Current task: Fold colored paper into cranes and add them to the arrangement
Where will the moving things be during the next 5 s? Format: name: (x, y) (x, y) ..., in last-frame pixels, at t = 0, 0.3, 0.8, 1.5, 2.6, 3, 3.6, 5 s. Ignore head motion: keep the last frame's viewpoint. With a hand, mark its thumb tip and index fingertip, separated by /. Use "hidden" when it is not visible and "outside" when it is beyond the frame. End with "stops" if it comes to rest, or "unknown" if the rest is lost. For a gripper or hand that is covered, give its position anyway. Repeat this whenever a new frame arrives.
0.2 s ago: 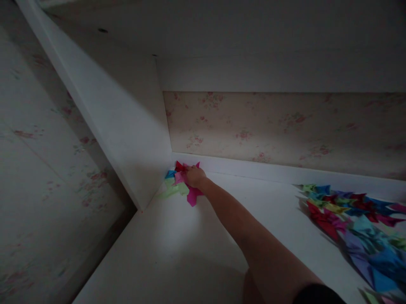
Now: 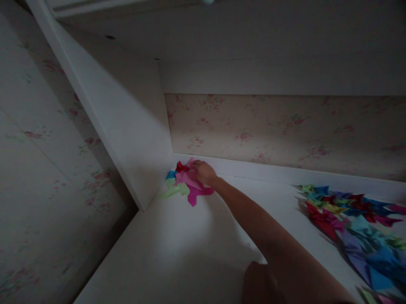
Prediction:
pink paper crane: (192, 167) (217, 176) (307, 271) (300, 270) (305, 279) (305, 280) (308, 281) outside
left hand: (289, 277)/(298, 298) (285, 270)/(285, 295) (300, 279)/(295, 289) (304, 284)/(288, 285) (317, 295)/(308, 284) (319, 298)/(313, 292) outside/(314, 299) (311, 296)/(304, 302)
right hand: (195, 171)/(189, 168) (225, 175)/(220, 172) (320, 264)/(312, 249) (324, 265)/(312, 255) (320, 284)/(313, 282) (318, 279)/(311, 278) (319, 277)/(312, 272) outside

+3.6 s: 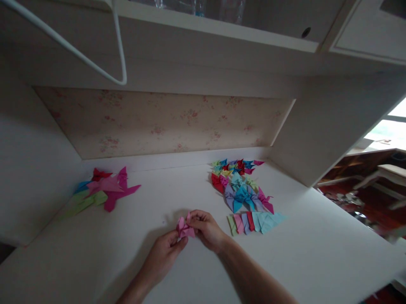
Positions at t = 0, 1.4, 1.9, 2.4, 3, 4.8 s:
pink paper crane: (185, 227) (270, 182) (267, 183) (263, 184) stops
left hand: (190, 237)/(192, 237) (187, 236)/(188, 243) stops
right hand: (188, 222)/(188, 221) (270, 177)/(267, 179) unknown

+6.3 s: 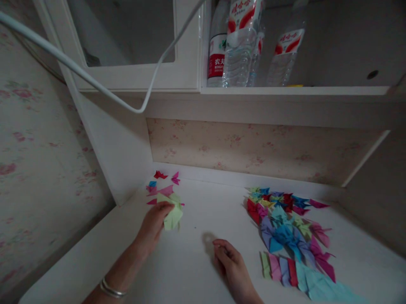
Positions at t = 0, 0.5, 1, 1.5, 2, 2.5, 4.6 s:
large light green folded paper: (171, 212) (209, 235) (215, 246) (216, 243) (217, 247) (212, 239) outside
left hand: (173, 205)/(173, 205) (206, 232)/(203, 229) (211, 239)/(202, 216) (215, 239)/(216, 233) (214, 236)/(214, 238) (210, 233)/(208, 232) (202, 238)/(204, 237)
right hand: (216, 246)/(212, 245) (227, 236)/(223, 230) (222, 240)/(216, 237) (221, 242)/(216, 239) (218, 246)/(215, 245) (221, 247)/(217, 241) (206, 277)/(202, 282)

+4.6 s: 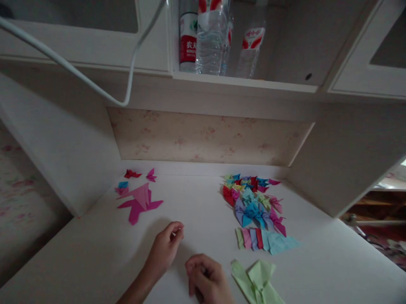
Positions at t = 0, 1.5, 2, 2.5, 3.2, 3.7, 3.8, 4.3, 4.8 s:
pink folded paper triangle: (141, 195) (141, 195) (141, 195) (140, 193) (150, 192) (180, 218) (179, 222) (182, 221) (186, 221)
left hand: (183, 230)/(185, 229) (172, 234)/(176, 236) (172, 230)/(172, 233) (165, 223)/(169, 230) (168, 229)/(170, 229) (155, 216)/(165, 218) (164, 221)/(167, 227) (169, 223)/(172, 226) (173, 226)/(176, 229)
right hand: (190, 266)/(186, 272) (175, 222)/(173, 228) (149, 209)/(149, 211) (142, 207)/(142, 203) (161, 200)/(157, 205) (196, 223)/(193, 223) (195, 224)/(193, 224) (200, 219)/(200, 217) (205, 216)/(204, 217)

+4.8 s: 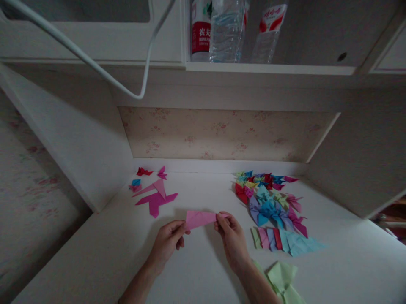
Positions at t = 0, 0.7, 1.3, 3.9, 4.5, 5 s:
pink folded paper triangle: (200, 219) (252, 214) (316, 245) hidden (310, 245) (310, 245)
pink folded paper triangle: (160, 187) (160, 187) (160, 187) (161, 183) (191, 217) (187, 227)
left hand: (188, 224)/(191, 226) (191, 227)/(192, 227) (193, 230)/(194, 230) (167, 185)/(165, 186) (196, 225)/(195, 232) (169, 214)/(173, 214)
right hand: (221, 214)/(219, 215) (267, 211)/(265, 214) (331, 247)/(329, 250) (192, 221)/(199, 233) (196, 219)/(193, 227) (191, 228)/(192, 238)

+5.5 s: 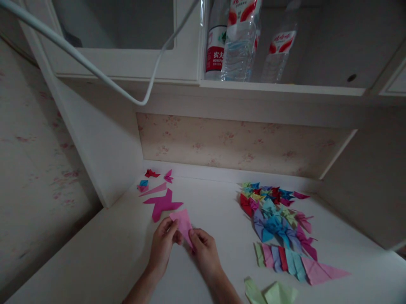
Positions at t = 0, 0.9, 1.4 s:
pink folded paper triangle: (183, 225) (202, 247) (270, 277)
left hand: (180, 221)/(177, 226) (198, 241)/(197, 245) (259, 265)/(256, 284)
right hand: (191, 230)/(187, 240) (214, 244)/(213, 256) (314, 275)/(307, 262)

